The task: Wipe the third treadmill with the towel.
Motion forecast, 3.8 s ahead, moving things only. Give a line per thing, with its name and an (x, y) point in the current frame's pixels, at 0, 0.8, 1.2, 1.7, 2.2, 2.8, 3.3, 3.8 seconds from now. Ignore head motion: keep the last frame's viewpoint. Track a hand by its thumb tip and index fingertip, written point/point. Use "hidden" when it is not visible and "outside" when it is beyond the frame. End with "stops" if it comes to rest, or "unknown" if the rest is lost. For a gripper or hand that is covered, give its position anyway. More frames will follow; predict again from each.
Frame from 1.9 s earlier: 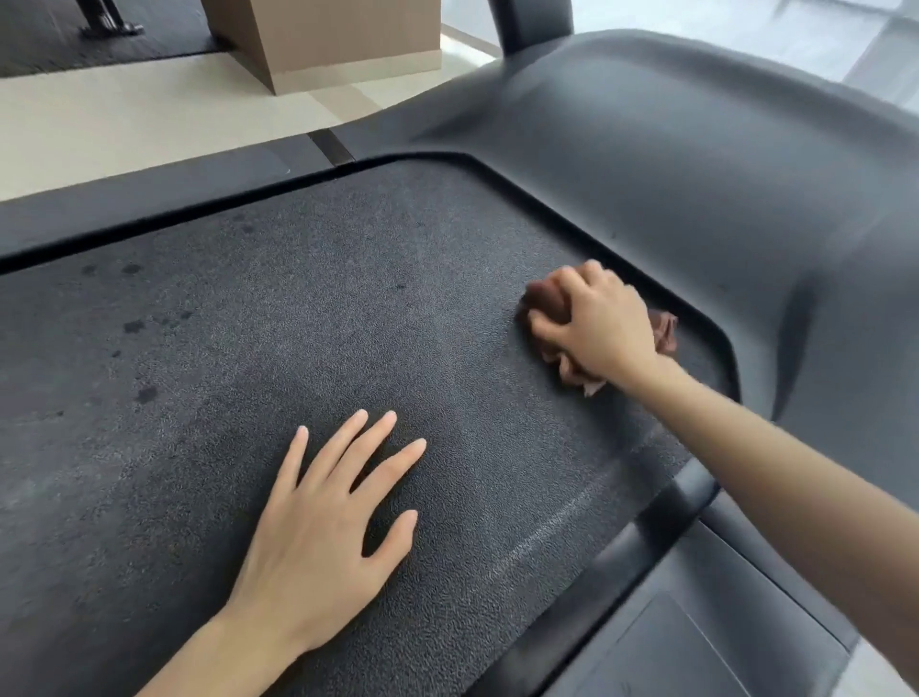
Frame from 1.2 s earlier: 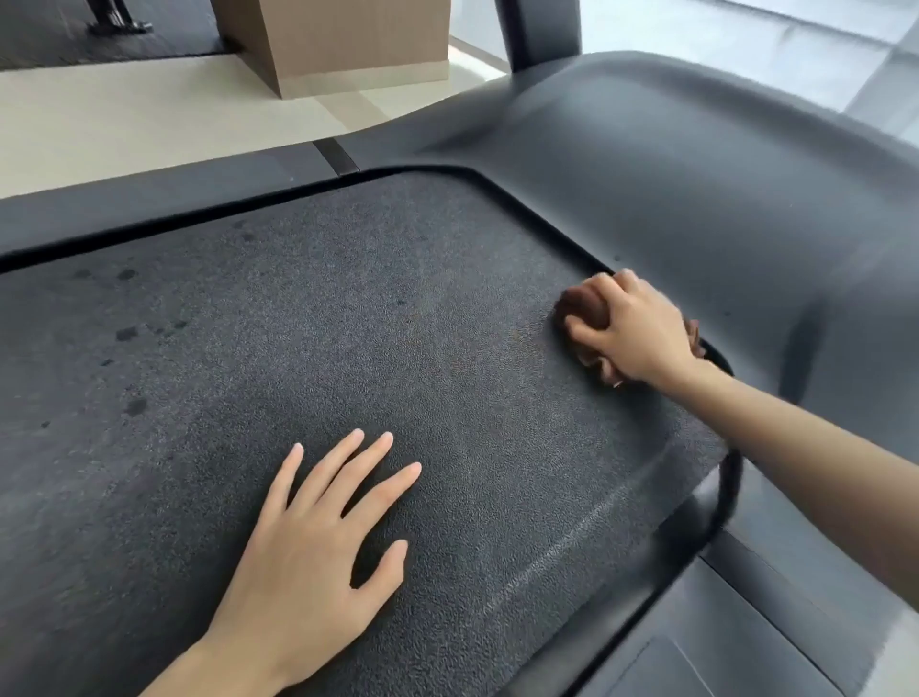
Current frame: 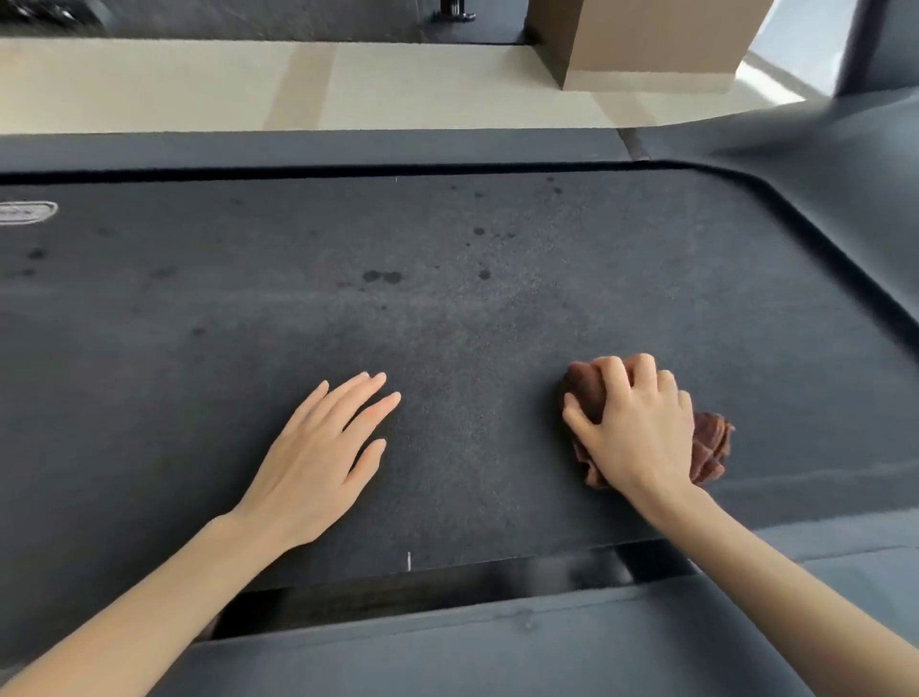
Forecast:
brown towel: (639, 427) (91, 465) outside outside outside hidden hidden hidden
left hand: (381, 437)/(392, 396) outside outside outside unknown
right hand: (571, 397)/(603, 379) outside/(47, 422) outside outside unknown

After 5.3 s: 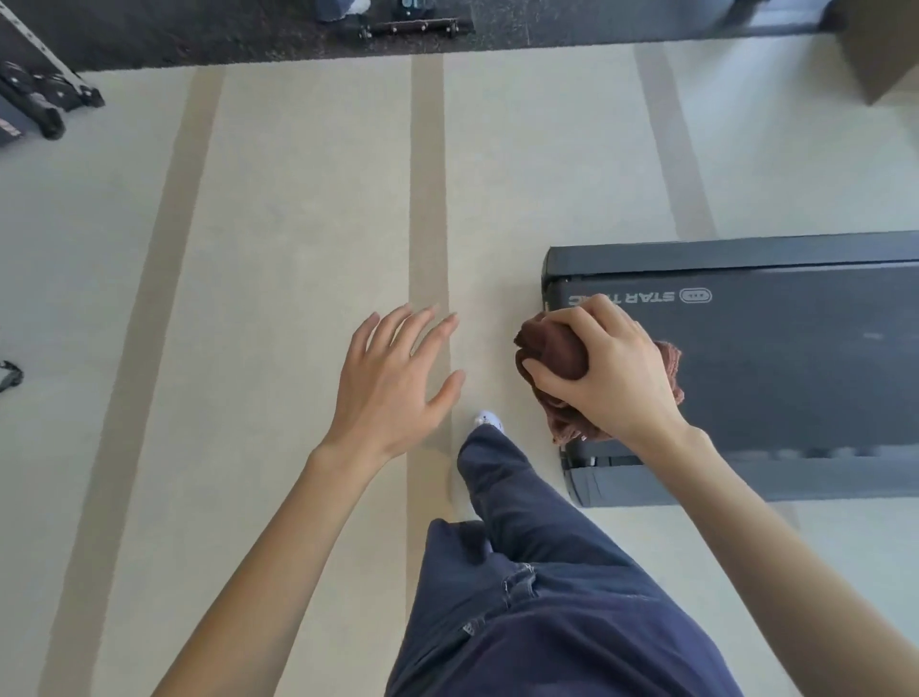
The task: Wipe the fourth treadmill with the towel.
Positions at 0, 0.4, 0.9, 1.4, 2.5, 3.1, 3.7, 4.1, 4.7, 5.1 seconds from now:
brown towel: (592, 374) (596, 263) (583, 154) (541, 85) (704, 107) (661, 148) (579, 297) (573, 318) (584, 302) (600, 376)
left hand: (455, 366)/(445, 320) (482, 220)/(486, 193) (506, 104)/(529, 92) (511, 33)/(545, 37) (750, 65)/(776, 92) (743, 133)/(745, 161) (623, 295)/(627, 315) (608, 310)/(614, 329) (616, 308)/(622, 326) (617, 307)/(623, 325)
right hand: (528, 363)/(549, 327) (548, 241)/(569, 222) (553, 125)/(579, 120) (535, 60)/(562, 67) (738, 93)/(748, 119) (694, 155)/(685, 173) (599, 301)/(591, 311) (593, 327)/(586, 335) (603, 306)/(598, 313) (627, 376)/(617, 391)

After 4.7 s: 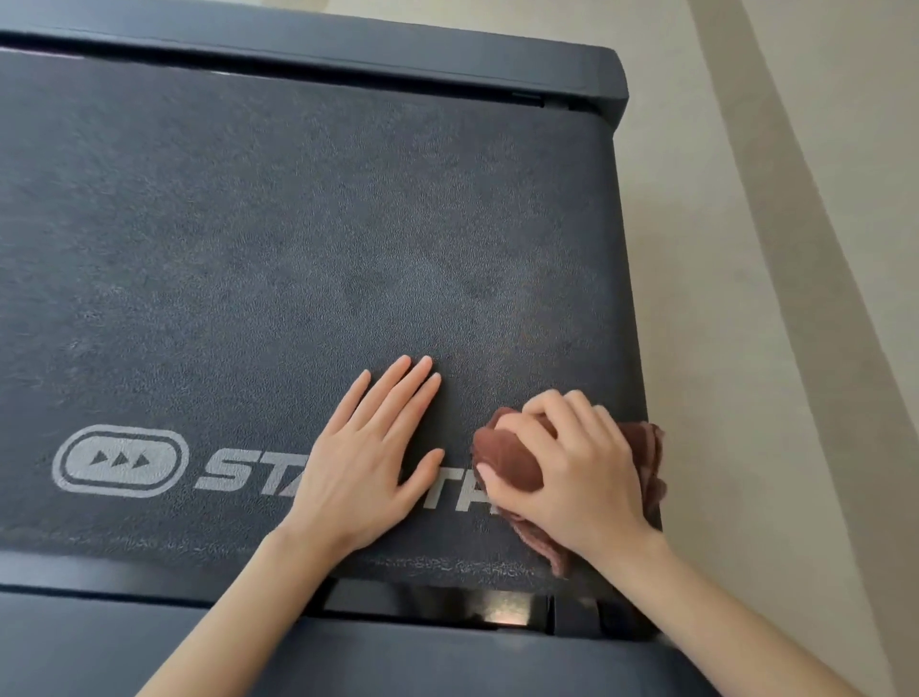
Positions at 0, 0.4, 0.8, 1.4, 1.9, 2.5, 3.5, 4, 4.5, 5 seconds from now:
brown towel: (563, 477) (530, 252) (513, 510) (441, 262) (409, 399) (383, 359) (249, 407) (310, 403) (107, 483) (160, 282)
left hand: (438, 447)/(436, 375) (436, 444)/(432, 374) (353, 447)/(344, 376) (345, 443)/(337, 373) (296, 441)/(276, 372) (277, 440)/(253, 376) (78, 452)/(110, 378) (81, 462)/(94, 388) outside outside
right hand: (487, 457)/(509, 432) (466, 225)/(497, 206) (433, 512)/(455, 467) (375, 253)/(404, 227) (328, 403)/(352, 366) (306, 375)/(326, 337) (175, 406)/(209, 364) (247, 369)/(285, 336) (43, 493)/(70, 441) (79, 272)/(114, 239)

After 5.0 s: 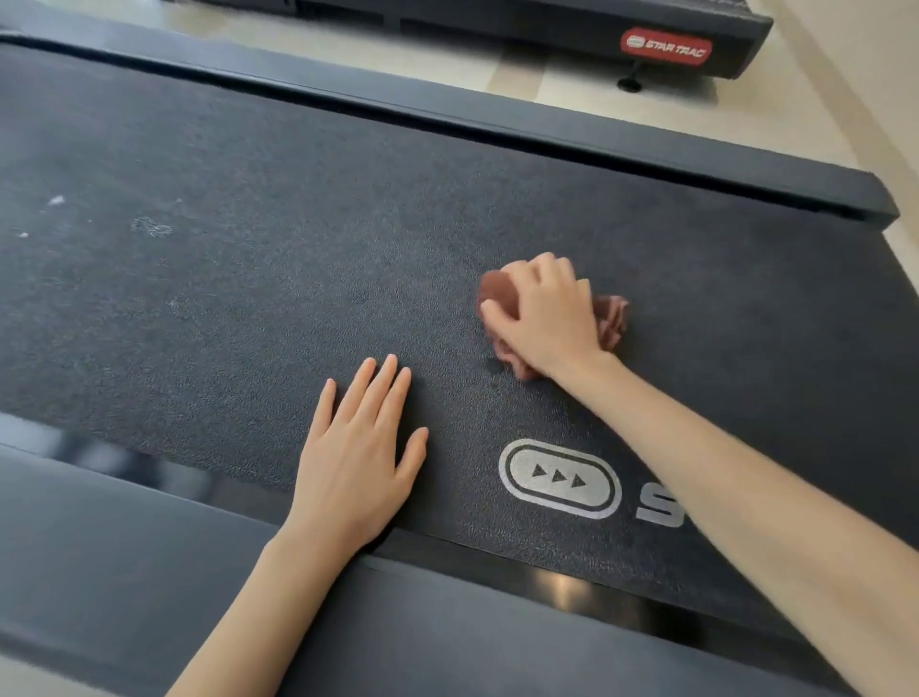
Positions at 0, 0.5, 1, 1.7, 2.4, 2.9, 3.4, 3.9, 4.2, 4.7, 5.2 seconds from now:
brown towel: (546, 319) (525, 298) (505, 467) (518, 499) (289, 430) (336, 458) (272, 291) (379, 255) (362, 219) (297, 300) (244, 240)
left hand: (423, 426)/(406, 363) (386, 433)/(360, 375) (300, 441)/(277, 382) (282, 446)/(263, 390) (153, 401)/(165, 346) (159, 406)/(158, 341) (148, 398)/(153, 334) (240, 329)/(252, 282) (242, 329)/(253, 286) (182, 331)/(192, 277) (110, 357)/(120, 308)
right hand: (486, 300)/(506, 277) (471, 283)/(487, 255) (443, 499)/(443, 454) (459, 559)/(444, 506) (215, 465)/(231, 421) (269, 466)/(299, 429) (200, 277)/(235, 253) (318, 238)/(345, 222) (303, 202)/(332, 185) (231, 307)/(254, 283) (170, 233)/(204, 211)

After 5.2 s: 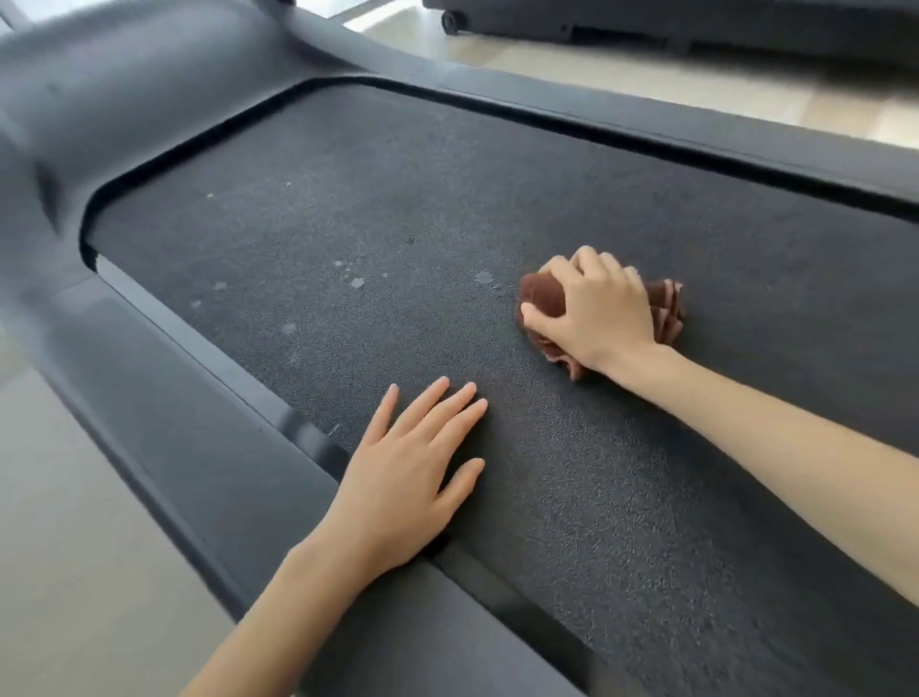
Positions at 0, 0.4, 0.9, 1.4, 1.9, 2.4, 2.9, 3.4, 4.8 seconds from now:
brown towel: (593, 319) (566, 519) (458, 352) (418, 449) (330, 350) (394, 421) (406, 332) (480, 247) (293, 413)
left hand: (482, 451)/(484, 388) (346, 435)/(334, 380) (345, 443)/(337, 379) (236, 404)/(235, 355) (201, 384)/(227, 332) (218, 381)/(235, 333) (291, 345)/(315, 299) (326, 350)/(345, 305) (199, 356)/(210, 321)
right hand: (524, 302)/(552, 278) (484, 545)/(493, 495) (384, 350)/(409, 318) (339, 476)/(358, 438) (267, 354)/(293, 322) (331, 407)/(365, 383) (344, 324)/(373, 301) (425, 231)/(453, 218) (237, 455)/(250, 418)

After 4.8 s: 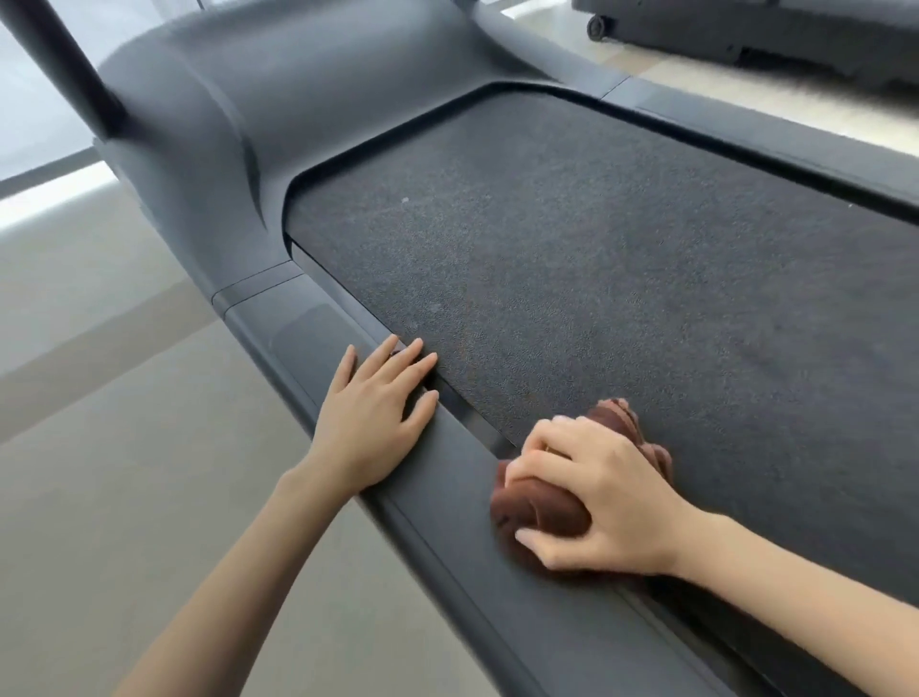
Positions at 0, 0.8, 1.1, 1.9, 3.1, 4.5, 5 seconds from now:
brown towel: (574, 489) (502, 353) (460, 319) (405, 304) (425, 224) (455, 142) (405, 137)
left hand: (432, 386)/(436, 346) (383, 372)/(383, 325) (338, 288)/(346, 254) (317, 268)/(325, 234) (346, 206)/(352, 176) stops
right hand: (514, 526)/(513, 479) (436, 350)/(450, 324) (395, 312)/(416, 295) (356, 291)/(388, 283) (378, 216)/(400, 206) (418, 117)/(443, 112) (368, 113)/(392, 106)

